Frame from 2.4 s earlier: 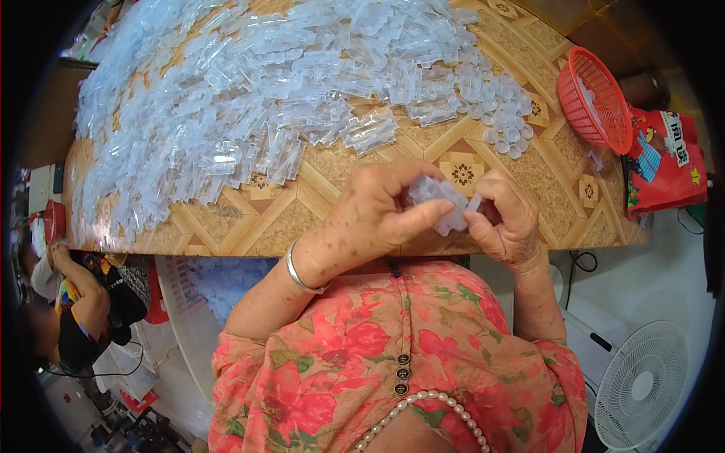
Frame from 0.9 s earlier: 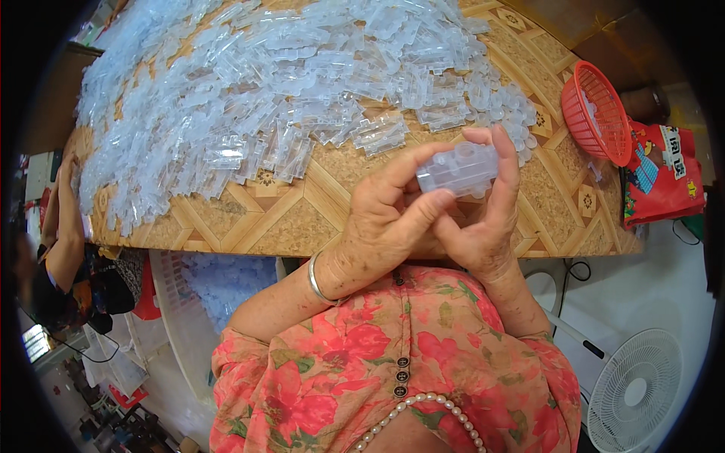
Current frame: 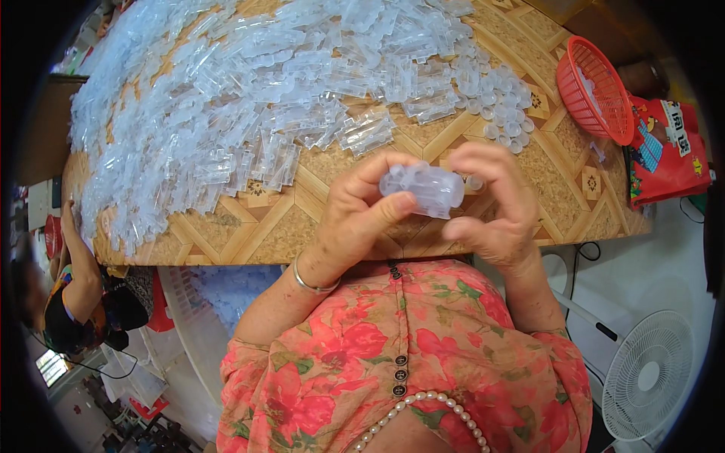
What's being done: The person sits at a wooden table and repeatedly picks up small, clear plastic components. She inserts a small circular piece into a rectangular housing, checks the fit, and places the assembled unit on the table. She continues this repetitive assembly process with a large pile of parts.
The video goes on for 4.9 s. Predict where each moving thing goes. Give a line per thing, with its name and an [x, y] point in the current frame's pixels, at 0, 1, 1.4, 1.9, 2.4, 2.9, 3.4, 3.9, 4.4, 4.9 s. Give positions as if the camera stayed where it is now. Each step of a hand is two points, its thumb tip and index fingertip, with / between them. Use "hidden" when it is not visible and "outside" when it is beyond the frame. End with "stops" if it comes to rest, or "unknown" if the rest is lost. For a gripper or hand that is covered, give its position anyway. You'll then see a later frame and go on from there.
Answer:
clear plastic housing: [423, 188] [422, 190] [422, 190] [423, 190] [422, 188] [426, 187] [430, 196] [432, 200] [242, 272] hidden
small round plastic cap: [475, 182] [430, 189] [431, 189] [430, 188] [429, 187] hidden hidden hidden hidden hidden
left hand: [412, 196]/[419, 164] [425, 206]/[420, 172] [421, 205]/[419, 171] [427, 207]/[423, 175] [424, 202]/[415, 158] [432, 201]/[429, 165] [427, 196]/[439, 175] [426, 194]/[433, 179] [252, 270]/[242, 253] [310, 230]/[301, 190]
right hand: [443, 209]/[461, 160] [440, 201]/[441, 177] [441, 207]/[442, 183] [434, 203]/[437, 183] [434, 199]/[431, 166] [441, 182]/[435, 173] [432, 183]/[428, 184] [426, 186]/[428, 189] [434, 186]/[421, 175] [403, 156]/[398, 134]

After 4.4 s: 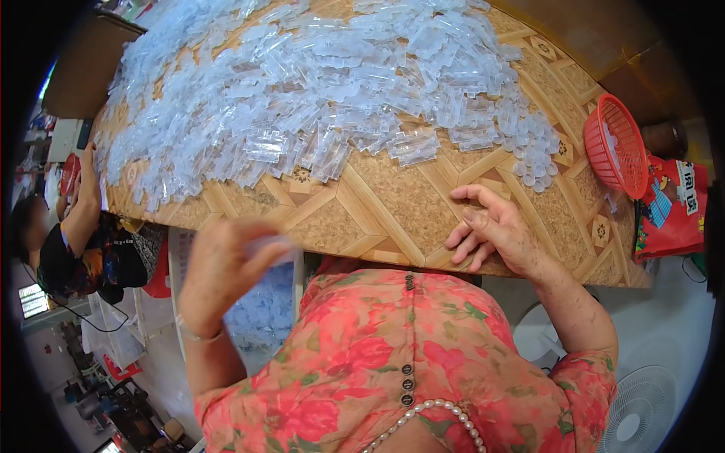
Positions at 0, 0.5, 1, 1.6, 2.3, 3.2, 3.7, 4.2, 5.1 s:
clear plastic housing half: hidden hidden hidden [451, 9] [509, 179] [480, 199] [501, 195] [497, 186] [491, 185]
clear plastic housing half: [413, 146] [413, 146] hidden hidden [424, 145] [446, 204] [440, 149] [437, 144] hidden
left hand: [280, 250]/[273, 232] [347, 223]/[348, 184] [451, 156]/[459, 130] [437, 156]/[439, 134] [420, 159]/[428, 130] [423, 204]/[462, 178] [425, 169]/[424, 153] [414, 164]/[429, 129] [438, 179]/[437, 142]
right hand: [463, 207]/[451, 197] [442, 175]/[441, 155] [468, 62]/[470, 50] [433, 13]/[442, 2] [509, 190]/[523, 179] [481, 227]/[486, 168] [501, 225]/[492, 165] [514, 203]/[483, 164] [476, 213]/[497, 155]

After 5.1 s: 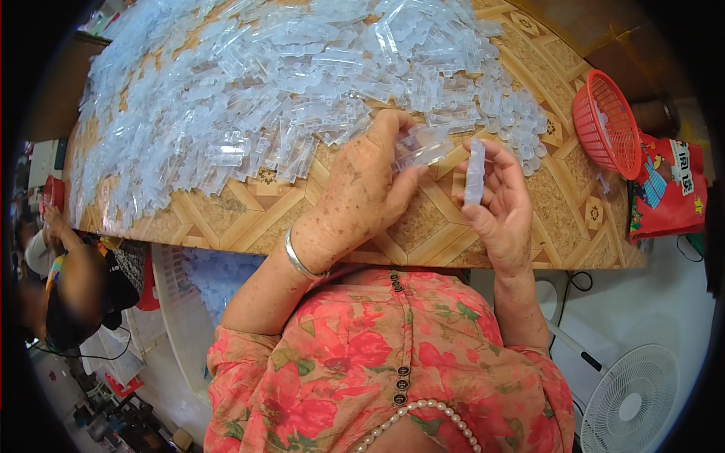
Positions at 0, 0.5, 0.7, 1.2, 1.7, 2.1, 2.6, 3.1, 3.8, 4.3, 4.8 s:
clear plastic housing half: [475, 172] [463, 171] [456, 172] [456, 170] [457, 172] [453, 174] [456, 180] stops
clear plastic housing half: [421, 146] [439, 159] [442, 164] [443, 164] [446, 164] [445, 169] [448, 176] [446, 176] [448, 175] [448, 176] [448, 181]
left hand: [415, 169]/[411, 128] [425, 156]/[445, 130] [428, 160]/[446, 131] [431, 160]/[448, 133] [431, 162]/[453, 130] [437, 170]/[453, 133] [440, 186]/[457, 141] [435, 175]/[457, 142] [435, 179]/[453, 136] [437, 186]/[453, 140] [441, 197]/[456, 144]
right hand: [459, 205]/[479, 138] [433, 205]/[481, 137] [431, 205]/[476, 137] [433, 200]/[475, 141] [428, 200]/[479, 141] [426, 204]/[473, 144] [426, 206]/[472, 143] [426, 208]/[471, 141] [426, 214]/[468, 138] stops

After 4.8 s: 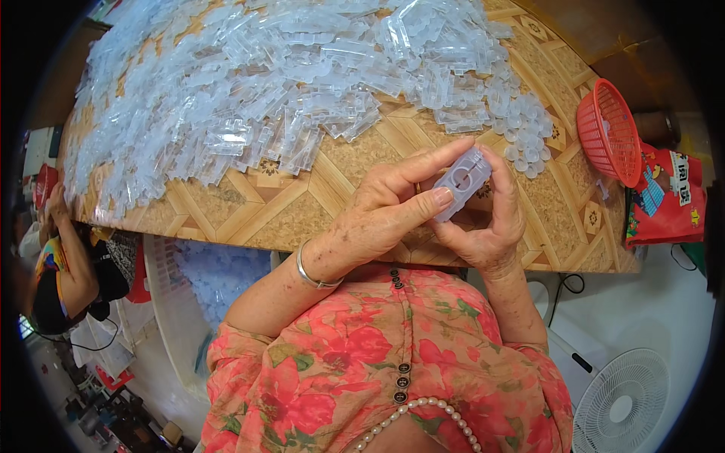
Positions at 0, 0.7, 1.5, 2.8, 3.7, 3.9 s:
left hand: [451, 196]/[466, 143] [449, 198]/[471, 141] [450, 212]/[471, 151] [450, 193]/[466, 141] [455, 207]/[477, 146] [462, 219]/[484, 148]

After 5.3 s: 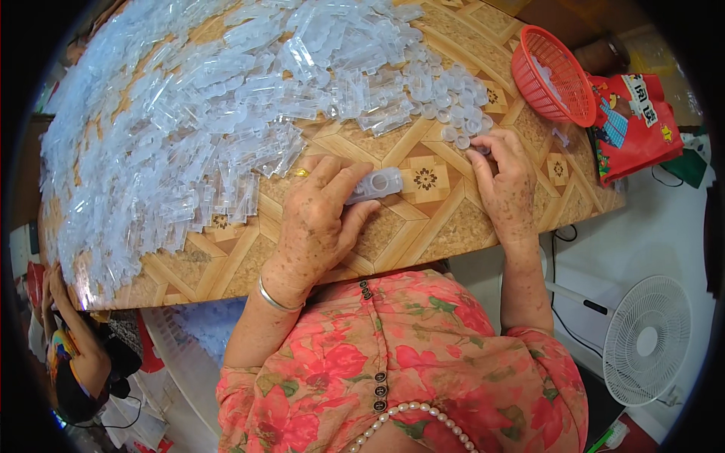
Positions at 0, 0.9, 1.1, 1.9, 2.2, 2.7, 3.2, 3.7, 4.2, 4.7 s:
clear plastic housing half: [374, 186] [369, 186] [369, 186] [378, 184] [382, 185] [371, 185] [383, 178] [389, 181] [383, 187] [310, 209]
clear plastic housing half: [374, 183] [369, 184] [369, 184] [377, 182] [381, 183] [371, 182] [383, 176] [389, 181] [383, 187] [309, 208]
small round plastic cap: [479, 148] [477, 165] [479, 162] [383, 180] [381, 180] [379, 180] hidden hidden hidden hidden
left hand: [368, 203]/[370, 169] [369, 206]/[366, 169] [369, 207]/[366, 169] [378, 202]/[371, 169] [377, 201]/[371, 171] [376, 203]/[354, 151] [386, 190]/[385, 159] [381, 192]/[391, 165] [379, 193]/[388, 163] [289, 228]/[291, 196]
right hand: [471, 153]/[479, 140] [479, 162]/[478, 154] [478, 165]/[481, 150] [389, 193]/[388, 172] [388, 195]/[387, 172] [392, 183]/[385, 147] [390, 171]/[378, 168] [382, 180]/[374, 179] [376, 185]/[369, 183] [385, 170]/[379, 140]

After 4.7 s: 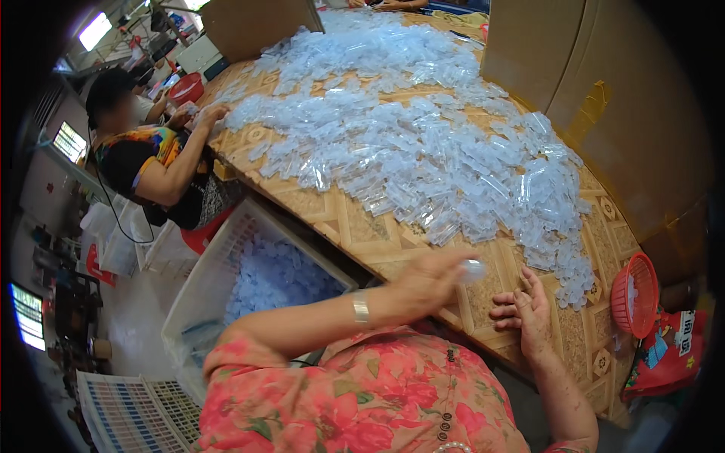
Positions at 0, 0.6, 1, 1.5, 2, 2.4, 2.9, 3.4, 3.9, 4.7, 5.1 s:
left hand: [453, 270]/[466, 255] [285, 175]/[286, 158] [384, 76]/[376, 59] [361, 61]/[337, 42] [369, 62]/[350, 52] [434, 65]/[431, 61] [481, 87]/[467, 72] [521, 143]/[509, 122] [530, 208]/[541, 182] [483, 285]/[498, 252] [479, 280]/[491, 249]
right hand: [515, 287]/[518, 271] [483, 320]/[482, 298] [485, 316]/[491, 292] [481, 322]/[491, 303] [473, 325]/[483, 309] [473, 325]/[482, 306] [467, 323]/[477, 300] [475, 309]/[485, 284] [480, 295]/[491, 274] [520, 264]/[535, 253] [527, 235]/[540, 221]

